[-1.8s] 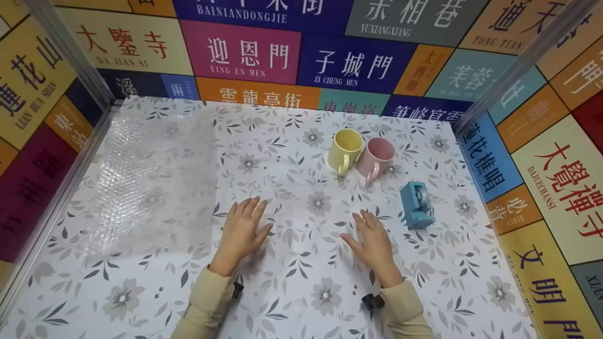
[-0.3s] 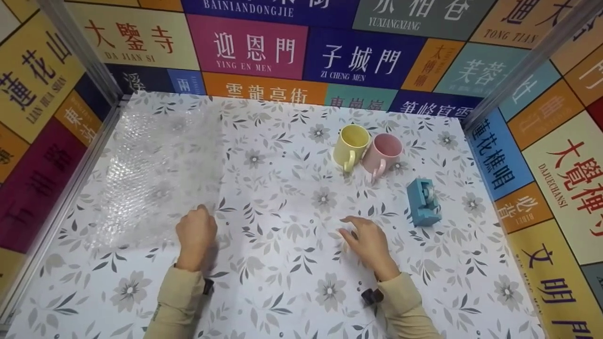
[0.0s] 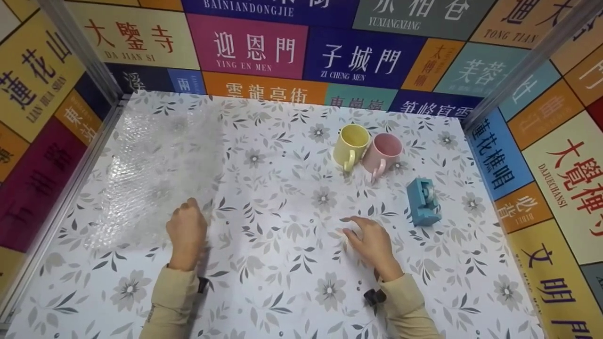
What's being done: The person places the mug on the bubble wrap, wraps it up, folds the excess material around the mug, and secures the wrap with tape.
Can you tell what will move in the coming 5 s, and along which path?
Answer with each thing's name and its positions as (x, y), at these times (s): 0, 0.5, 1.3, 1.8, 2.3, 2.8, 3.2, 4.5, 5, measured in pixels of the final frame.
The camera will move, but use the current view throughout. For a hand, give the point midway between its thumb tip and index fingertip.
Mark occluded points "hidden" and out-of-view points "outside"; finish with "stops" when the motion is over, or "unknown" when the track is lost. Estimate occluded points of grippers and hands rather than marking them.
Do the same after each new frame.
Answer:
clear bubble wrap sheet: (162, 175) (163, 171) (187, 147) (235, 152) (273, 164) (294, 181) (306, 191) (318, 210) (316, 218)
left hand: (199, 207) (186, 199) (201, 199) (236, 211) (253, 221) (264, 231) (267, 236) (267, 242) (261, 244)
right hand: (352, 220) (355, 221) (358, 222) (360, 223) (363, 225) (368, 226) (378, 223) (403, 220) (399, 239)

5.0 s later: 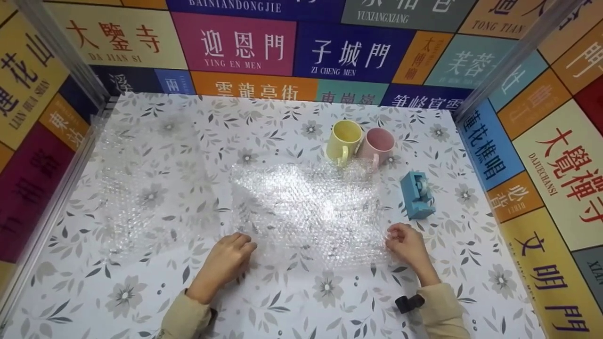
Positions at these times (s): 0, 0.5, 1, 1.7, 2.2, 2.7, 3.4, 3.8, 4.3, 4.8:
left hand: (257, 244) (262, 257) (255, 240) (256, 245) stops
right hand: (394, 233) (395, 235) (385, 228) (388, 236) (389, 212) (390, 170) (385, 154) (379, 159) (387, 155) (393, 151)

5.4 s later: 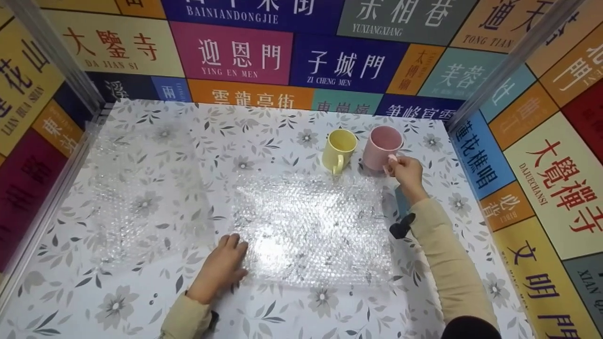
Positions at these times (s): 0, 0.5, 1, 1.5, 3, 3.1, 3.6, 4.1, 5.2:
pink mug: (382, 149) (378, 150) (359, 163) (341, 177) (312, 203) (311, 205) (311, 211) (312, 215) (314, 215)
left hand: (251, 255) (251, 254) (251, 254) (251, 254) (251, 254) (251, 253) (251, 253) (252, 254) (238, 249)
right hand: (395, 158) (394, 161) (381, 175) (365, 187) (339, 210) (338, 211) (337, 217) (337, 223) (360, 216)

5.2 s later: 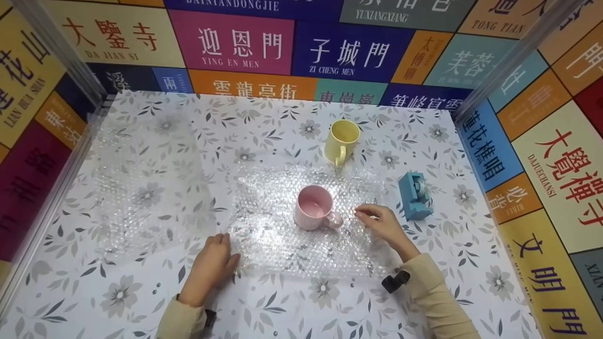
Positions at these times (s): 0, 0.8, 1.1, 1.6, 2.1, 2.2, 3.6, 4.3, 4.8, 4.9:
clear bubble wrap sheet: (312, 221) (311, 221) (313, 221) (317, 221) (320, 219) (321, 219) (330, 213) stops
left hand: (240, 241) (237, 243) (241, 240) (256, 222) (272, 206) (274, 204) (323, 182) (322, 191) (315, 204) (312, 207)
right hand: (362, 208) (386, 206) (388, 207) (391, 208) (392, 210) (392, 210) (394, 214) (396, 215) (396, 208) (395, 205)

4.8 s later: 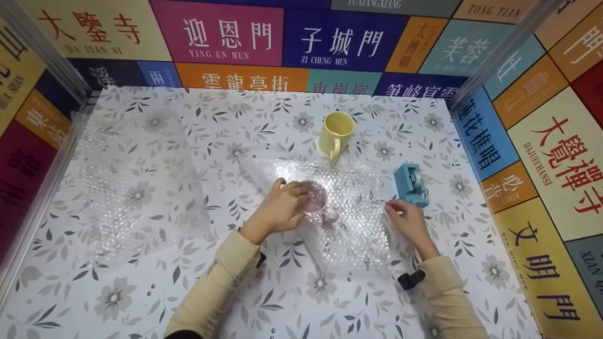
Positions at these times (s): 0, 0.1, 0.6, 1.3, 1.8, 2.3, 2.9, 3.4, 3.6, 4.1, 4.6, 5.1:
right hand: (392, 201) (391, 198) (387, 182) (383, 168) (383, 159) (379, 154) (371, 170) (370, 166) (368, 165) (359, 168) (349, 174) (338, 183)

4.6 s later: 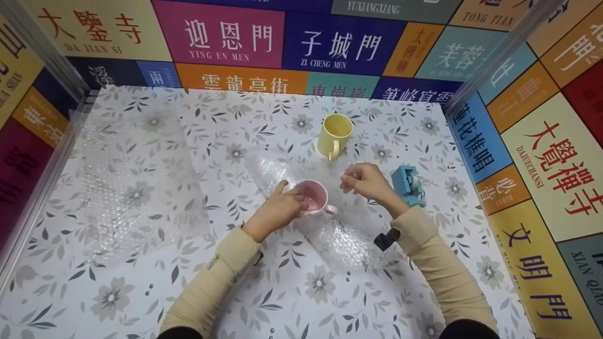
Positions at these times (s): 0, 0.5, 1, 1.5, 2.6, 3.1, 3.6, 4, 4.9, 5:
clear bubble wrap sheet: (319, 207) (316, 208) (315, 208) (314, 208) (311, 208) (310, 207) (309, 206) (307, 204) (301, 200) (300, 200)
left hand: (306, 209) (307, 209) (308, 206) (301, 198) (297, 200) (297, 200) (296, 200) (298, 204) (295, 208) (284, 204)
right hand: (348, 175) (337, 183) (330, 188) (329, 192) (321, 196) (323, 191) (328, 193) (326, 187) (322, 179) (321, 178)

